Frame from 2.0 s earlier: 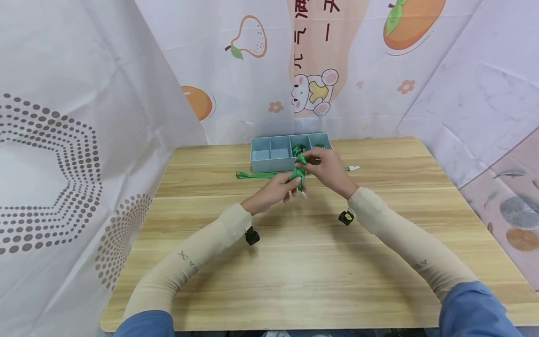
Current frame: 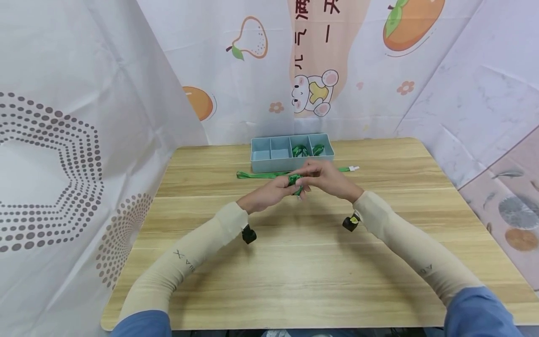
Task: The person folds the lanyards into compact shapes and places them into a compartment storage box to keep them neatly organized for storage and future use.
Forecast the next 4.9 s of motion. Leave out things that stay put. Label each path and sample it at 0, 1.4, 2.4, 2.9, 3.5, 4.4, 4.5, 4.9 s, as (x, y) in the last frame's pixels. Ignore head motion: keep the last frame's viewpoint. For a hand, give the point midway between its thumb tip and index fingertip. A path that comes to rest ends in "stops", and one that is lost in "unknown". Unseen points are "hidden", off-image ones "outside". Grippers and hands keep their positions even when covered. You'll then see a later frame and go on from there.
green lanyard with white clip: (295, 183) (295, 180) (297, 182) (299, 182) (294, 175) (292, 169) (293, 168) (295, 163)
left hand: (302, 190) (300, 187) (297, 180) (297, 182) (294, 180) (290, 176) (288, 173) (259, 159)
right hand: (293, 179) (293, 178) (295, 176) (296, 173) (294, 180) (289, 168) (290, 167) (293, 164)

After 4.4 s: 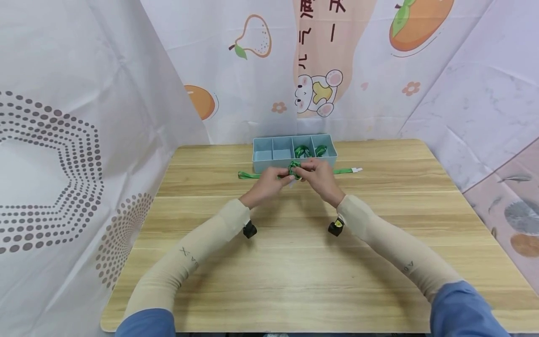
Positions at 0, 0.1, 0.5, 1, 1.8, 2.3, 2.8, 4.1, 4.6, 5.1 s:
green lanyard with white clip: (295, 170) (296, 169) (298, 164) (295, 162) (286, 150) (280, 146) (279, 149) (282, 154) stops
green lanyard with white clip: (256, 176) (256, 176) (256, 176) (256, 176) (256, 176) (256, 176) (256, 176) (256, 176) (256, 176) (294, 173)
left hand: (293, 177) (290, 174) (261, 159) (252, 158) (252, 159) (251, 160) (251, 160) (248, 164) (239, 175) (236, 177)
right hand: (292, 169) (293, 168) (295, 165) (293, 164) (283, 149) (280, 146) (280, 152) (294, 143) (335, 149) (345, 173)

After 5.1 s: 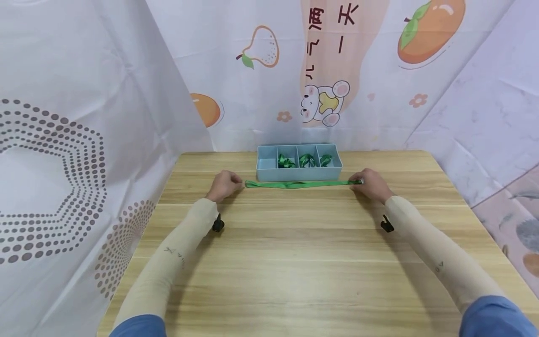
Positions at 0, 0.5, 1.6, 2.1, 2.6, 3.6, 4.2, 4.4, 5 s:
green lanyard with white clip: (301, 184) (302, 185) (299, 181) (297, 181) (296, 192) (293, 206) (299, 196) (299, 195) (304, 194)
left hand: (240, 184) (247, 184) (238, 166) (233, 162) (243, 157) (284, 162) (297, 169) (300, 170) (301, 172)
right hand: (350, 183) (355, 185) (357, 195) (356, 196) (346, 193) (315, 185) (304, 177) (303, 176) (304, 172)

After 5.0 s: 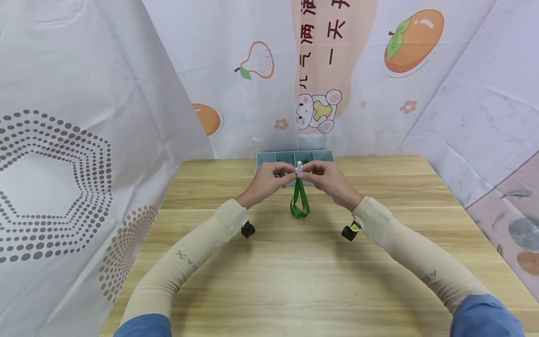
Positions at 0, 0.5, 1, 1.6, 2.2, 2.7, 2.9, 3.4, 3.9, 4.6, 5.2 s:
green lanyard with white clip: (299, 195) (298, 192) (297, 184) (299, 176) (302, 168) (302, 171) (303, 172) (302, 171) (302, 173) (303, 175) (297, 177)
left hand: (296, 175) (298, 181) (295, 196) (284, 199) (270, 185) (271, 181) (273, 183) (273, 183) (276, 184) (294, 194) (301, 199)
right hand: (298, 174) (299, 170) (301, 163) (312, 155) (327, 158) (330, 160) (331, 160) (329, 160) (326, 157) (312, 153) (306, 152)

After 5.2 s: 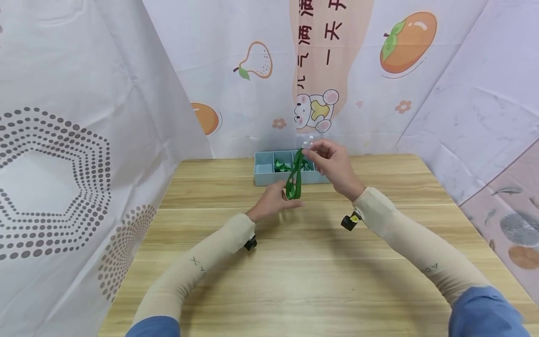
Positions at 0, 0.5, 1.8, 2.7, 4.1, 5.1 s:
green lanyard with white clip: (295, 175) (295, 172) (304, 170) (293, 193) (294, 192) (299, 185)
left hand: (298, 198) (290, 198) (270, 183) (281, 179) (290, 181) (299, 194)
right hand: (304, 151) (308, 151) (333, 159) (304, 179) (293, 180) (295, 174)

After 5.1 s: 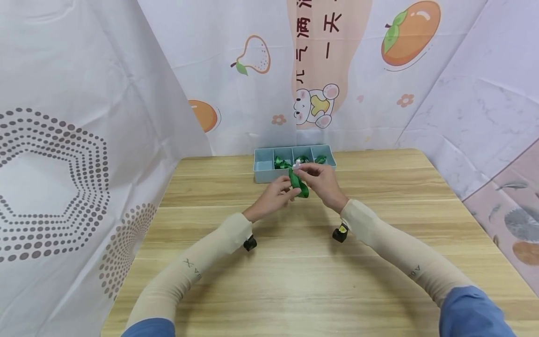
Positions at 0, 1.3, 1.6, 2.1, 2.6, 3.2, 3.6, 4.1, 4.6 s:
left hand: (299, 192) (287, 203) (294, 198) (293, 195) (286, 184) (295, 177) (295, 179) (295, 183) (295, 187)

